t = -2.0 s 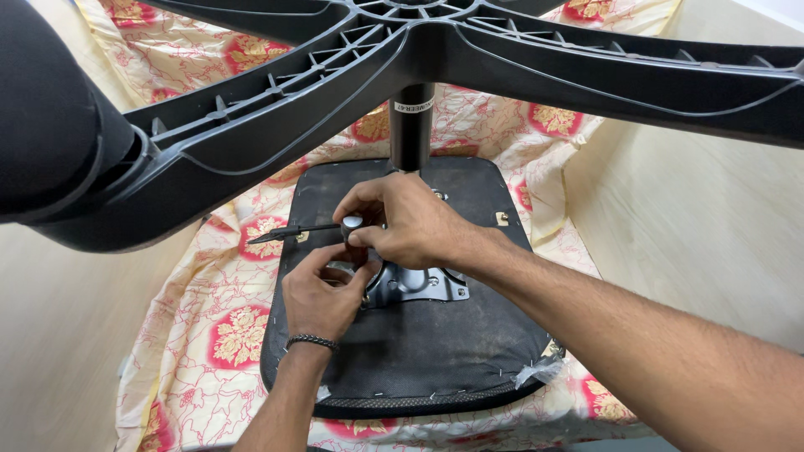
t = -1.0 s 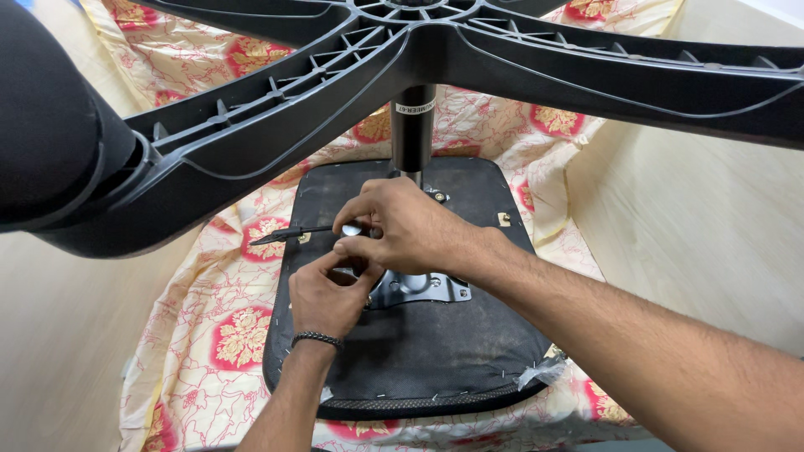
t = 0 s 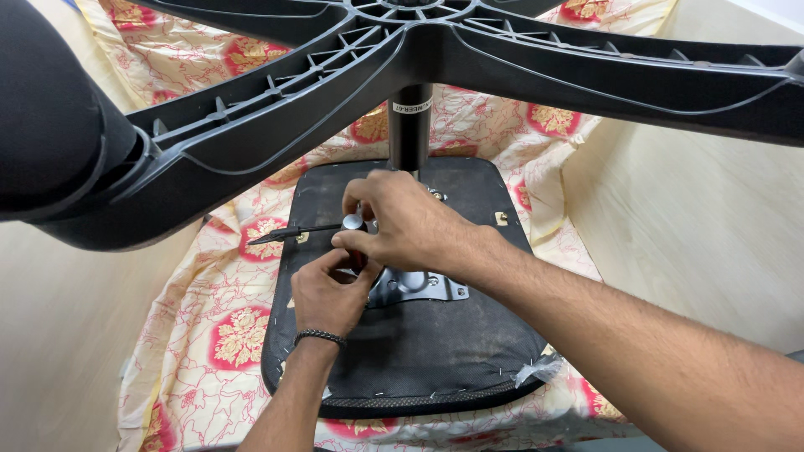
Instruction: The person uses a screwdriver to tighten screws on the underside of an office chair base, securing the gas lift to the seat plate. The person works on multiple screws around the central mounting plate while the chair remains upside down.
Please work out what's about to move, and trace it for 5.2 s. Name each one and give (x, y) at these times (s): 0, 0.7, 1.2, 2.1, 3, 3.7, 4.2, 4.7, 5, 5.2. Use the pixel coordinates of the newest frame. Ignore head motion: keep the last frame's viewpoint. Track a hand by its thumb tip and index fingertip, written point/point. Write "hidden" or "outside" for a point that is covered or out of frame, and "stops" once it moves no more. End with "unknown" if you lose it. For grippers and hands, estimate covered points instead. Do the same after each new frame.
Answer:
right hand: (339, 244)/(355, 215) (351, 246)/(355, 227) (350, 248)/(351, 223) (349, 246)/(355, 215) (343, 246)/(347, 224) (342, 250)/(335, 220) (346, 252)/(334, 227) (344, 251)/(344, 238) (353, 253)/(341, 236) (352, 263)/(343, 231)

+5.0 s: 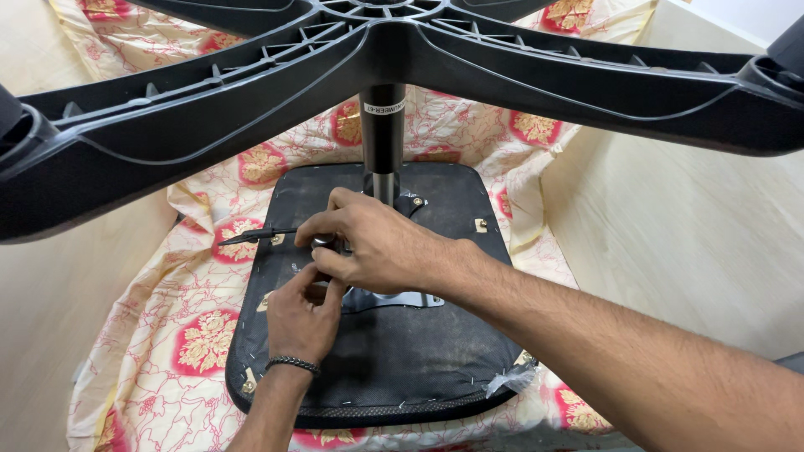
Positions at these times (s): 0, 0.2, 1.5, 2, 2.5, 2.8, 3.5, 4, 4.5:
left hand: (346, 273)/(335, 273) (347, 276)/(333, 273) (344, 271)/(331, 264) (346, 270)/(315, 279) (345, 276)/(333, 276) (350, 277)/(336, 270) (352, 275)/(334, 266) (342, 269)/(328, 261) (352, 273)/(325, 270)
right hand: (316, 257)/(308, 240) (315, 268)/(309, 235) (319, 244)/(315, 216) (303, 267)/(296, 244) (323, 258)/(314, 239) (316, 264)/(318, 240) (317, 259)/(316, 227) (322, 250)/(304, 222) (315, 251)/(317, 228)

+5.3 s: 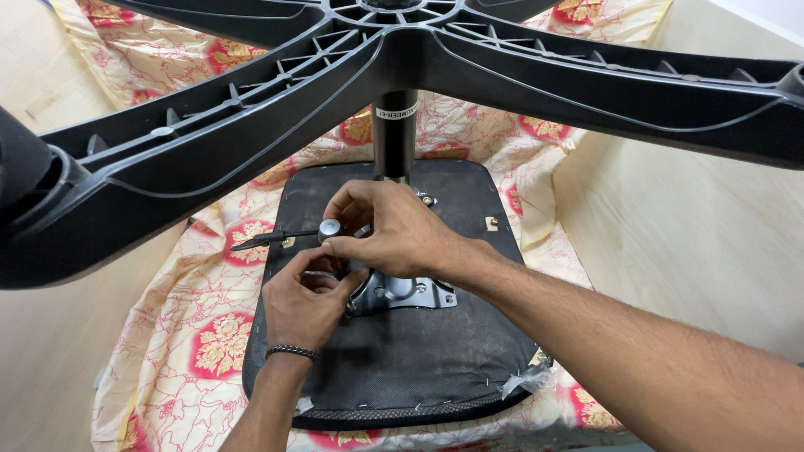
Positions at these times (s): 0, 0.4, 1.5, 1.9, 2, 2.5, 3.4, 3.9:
right hand: (329, 247)/(337, 225) (334, 249)/(320, 225) (340, 241)/(335, 217) (330, 254)/(319, 222) (330, 249)/(330, 219) (323, 260)/(312, 230) (328, 244)/(325, 216) (330, 245)/(331, 210)

